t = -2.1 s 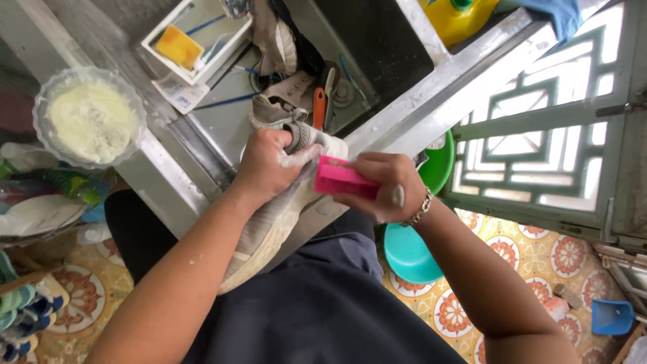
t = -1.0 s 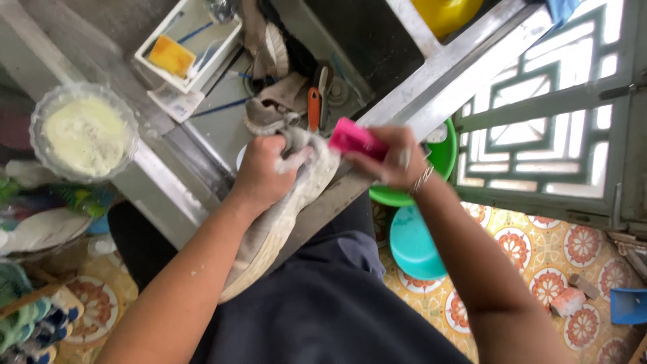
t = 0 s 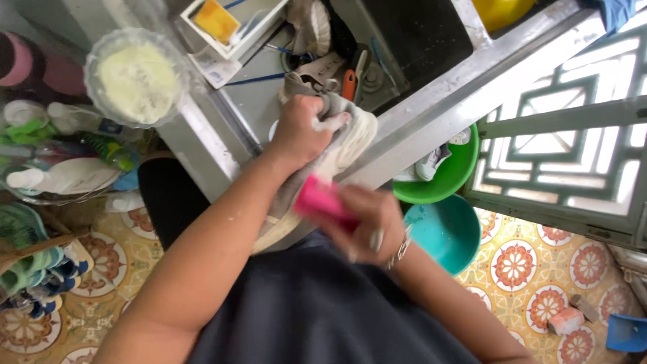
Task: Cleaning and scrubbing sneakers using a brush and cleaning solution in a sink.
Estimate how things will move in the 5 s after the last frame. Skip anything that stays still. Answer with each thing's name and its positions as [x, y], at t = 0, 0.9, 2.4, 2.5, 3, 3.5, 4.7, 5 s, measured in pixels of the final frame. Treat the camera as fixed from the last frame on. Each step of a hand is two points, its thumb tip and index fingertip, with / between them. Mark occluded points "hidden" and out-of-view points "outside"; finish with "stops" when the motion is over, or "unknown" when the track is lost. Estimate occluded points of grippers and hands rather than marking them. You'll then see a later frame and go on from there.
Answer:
gray knit sneaker: [306, 174] [317, 174] [309, 175] [311, 171] [306, 181] [303, 177] [292, 161] [290, 157]
pink scrub brush: [326, 204] [320, 224] [350, 175] [321, 214] [362, 156] [367, 148] [332, 216] [337, 195]
left hand: [348, 115]/[331, 119] [350, 109]/[333, 111] [347, 111]/[335, 114] [349, 112]/[331, 116] [348, 114]/[330, 116] [344, 114]/[329, 117] [306, 235]/[294, 181] [311, 227]/[295, 177]
right hand: [327, 217]/[329, 184] [315, 235]/[323, 221] [335, 201]/[344, 192] [329, 213]/[337, 198] [347, 180]/[352, 168] [354, 169]/[361, 153] [316, 234]/[338, 215] [317, 221]/[331, 208]

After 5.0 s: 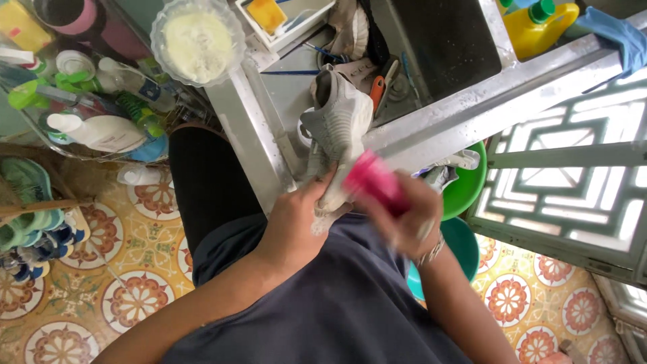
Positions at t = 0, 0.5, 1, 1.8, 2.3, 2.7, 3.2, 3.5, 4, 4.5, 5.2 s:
gray knit sneaker: [339, 142] [335, 144] [334, 143] [327, 142] [320, 145] [317, 144] [314, 149] [308, 149] [309, 145] [310, 163] [407, 138]
pink scrub brush: [376, 183] [366, 202] [340, 230] [377, 185] [349, 214] [325, 226] [356, 165] [343, 178] [310, 218] [418, 168] [398, 204]
left hand: [344, 210]/[340, 160] [335, 212]/[334, 162] [337, 213]/[333, 162] [338, 210]/[330, 160] [321, 220]/[324, 171] [313, 221]/[311, 175] [306, 219]/[299, 187] [299, 222]/[293, 203] [295, 222]/[295, 196] [316, 193]/[266, 126] [405, 191]/[401, 87]
right hand: [353, 204]/[368, 194] [347, 219]/[360, 204] [340, 232]/[349, 211] [358, 212]/[365, 195] [346, 223]/[351, 205] [328, 229]/[329, 204] [339, 197]/[340, 174] [330, 207]/[332, 188] [310, 229]/[315, 207] [410, 167]/[412, 143] [385, 210]/[415, 182]

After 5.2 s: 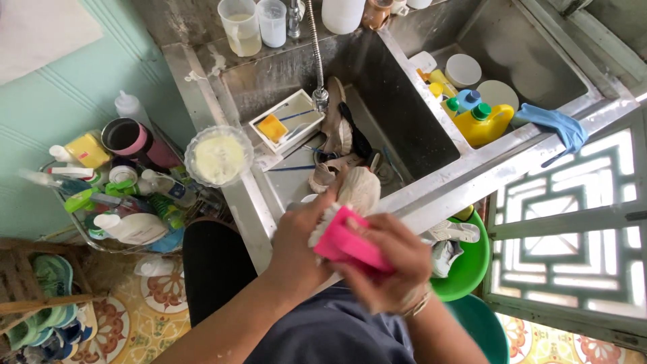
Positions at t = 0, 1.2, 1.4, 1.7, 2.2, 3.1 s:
gray knit sneaker: [354, 197] [352, 208] [356, 208] [376, 208] [374, 231] [281, 219]
pink scrub brush: [351, 242] [380, 205] [392, 202] [432, 189] [452, 207] [400, 188]
left hand: [361, 236]/[343, 167] [365, 231]/[363, 213] [367, 229]/[368, 209] [381, 237]/[369, 202] [337, 244]/[313, 218] [268, 244]/[264, 239]
right hand: [344, 248]/[358, 224] [368, 227]/[380, 201] [382, 217]/[392, 202] [416, 201]/[439, 166] [442, 230]/[438, 194] [385, 194]/[400, 173]

